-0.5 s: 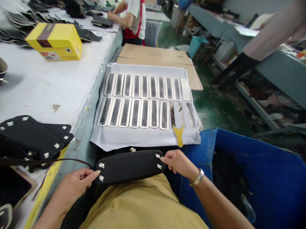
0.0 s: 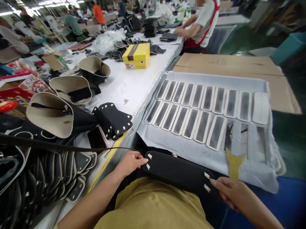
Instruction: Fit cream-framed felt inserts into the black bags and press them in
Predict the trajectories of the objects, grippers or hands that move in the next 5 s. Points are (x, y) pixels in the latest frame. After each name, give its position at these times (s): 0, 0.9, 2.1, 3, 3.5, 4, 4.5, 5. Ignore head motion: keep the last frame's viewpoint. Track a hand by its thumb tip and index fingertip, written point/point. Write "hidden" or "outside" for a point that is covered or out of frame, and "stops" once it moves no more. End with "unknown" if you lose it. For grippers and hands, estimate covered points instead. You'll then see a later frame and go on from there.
black bag with studded base: (177, 173) (178, 173) (175, 174) (177, 171) (175, 170) (179, 173) (173, 172) (171, 169)
left hand: (147, 159)/(142, 164) (172, 180)/(174, 170) (204, 197)/(209, 185) (206, 193)/(213, 181) (207, 200)/(215, 181) (162, 178)/(171, 159) (163, 179)/(172, 159) (158, 179)/(169, 154)
right hand: (209, 179)/(220, 192) (212, 181)/(220, 191) (217, 184)/(225, 199) (219, 188)/(214, 173) (215, 198)/(213, 174) (199, 191)/(195, 166) (185, 187)/(183, 163) (171, 181)/(170, 158)

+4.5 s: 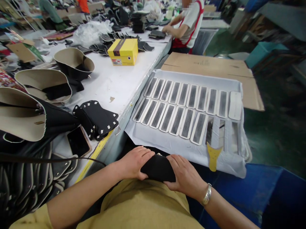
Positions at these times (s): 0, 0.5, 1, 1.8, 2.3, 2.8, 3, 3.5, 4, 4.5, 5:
black bag with studded base: (157, 167) (155, 165) (155, 164) (156, 165) (155, 164) (160, 168) (158, 169) (158, 167) (159, 167) (159, 169) (160, 174)
left hand: (146, 175)/(156, 155) (142, 176)/(152, 151) (123, 164)/(127, 148) (129, 157)/(125, 157) (132, 169)/(138, 162) (132, 158)/(135, 150) (133, 157)/(136, 152) (145, 168)/(148, 148) (142, 163)/(145, 146) (146, 161)/(148, 150) (141, 176)/(142, 159)
right hand: (167, 181)/(166, 158) (154, 177)/(155, 155) (140, 170)/(141, 150) (135, 171)/(135, 152) (149, 179)/(143, 161) (190, 175)/(187, 163) (189, 173)/(183, 166) (172, 175)/(173, 155) (179, 174)/(180, 156) (178, 169)/(177, 157) (186, 187)/(184, 170)

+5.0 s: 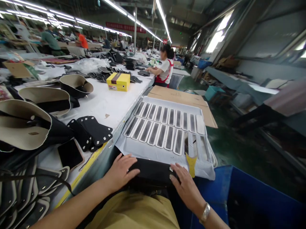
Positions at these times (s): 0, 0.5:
left hand: (136, 172)/(136, 161) (128, 161)/(130, 156)
right hand: (170, 178)/(168, 166) (173, 168)/(170, 166)

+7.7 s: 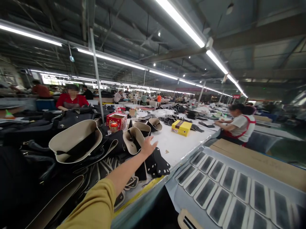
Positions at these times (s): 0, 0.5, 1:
black bag shell with cream lining: (133, 141) (145, 139) (164, 135)

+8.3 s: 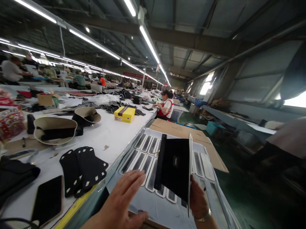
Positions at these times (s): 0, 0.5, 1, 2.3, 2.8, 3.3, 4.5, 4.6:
black bag shell with cream lining: (123, 220) (123, 220) (123, 220) outside outside outside outside outside
cream-framed black felt insert: (178, 169) (144, 227) (143, 227) outside outside outside outside outside
left hand: (141, 207)/(141, 178) (135, 184)/(139, 173) (142, 186)/(139, 181) outside unknown
right hand: (189, 177)/(184, 175) (167, 199)/(154, 175) (161, 203)/(154, 186) outside/(163, 214) outside/(162, 216) outside/(152, 219) outside outside

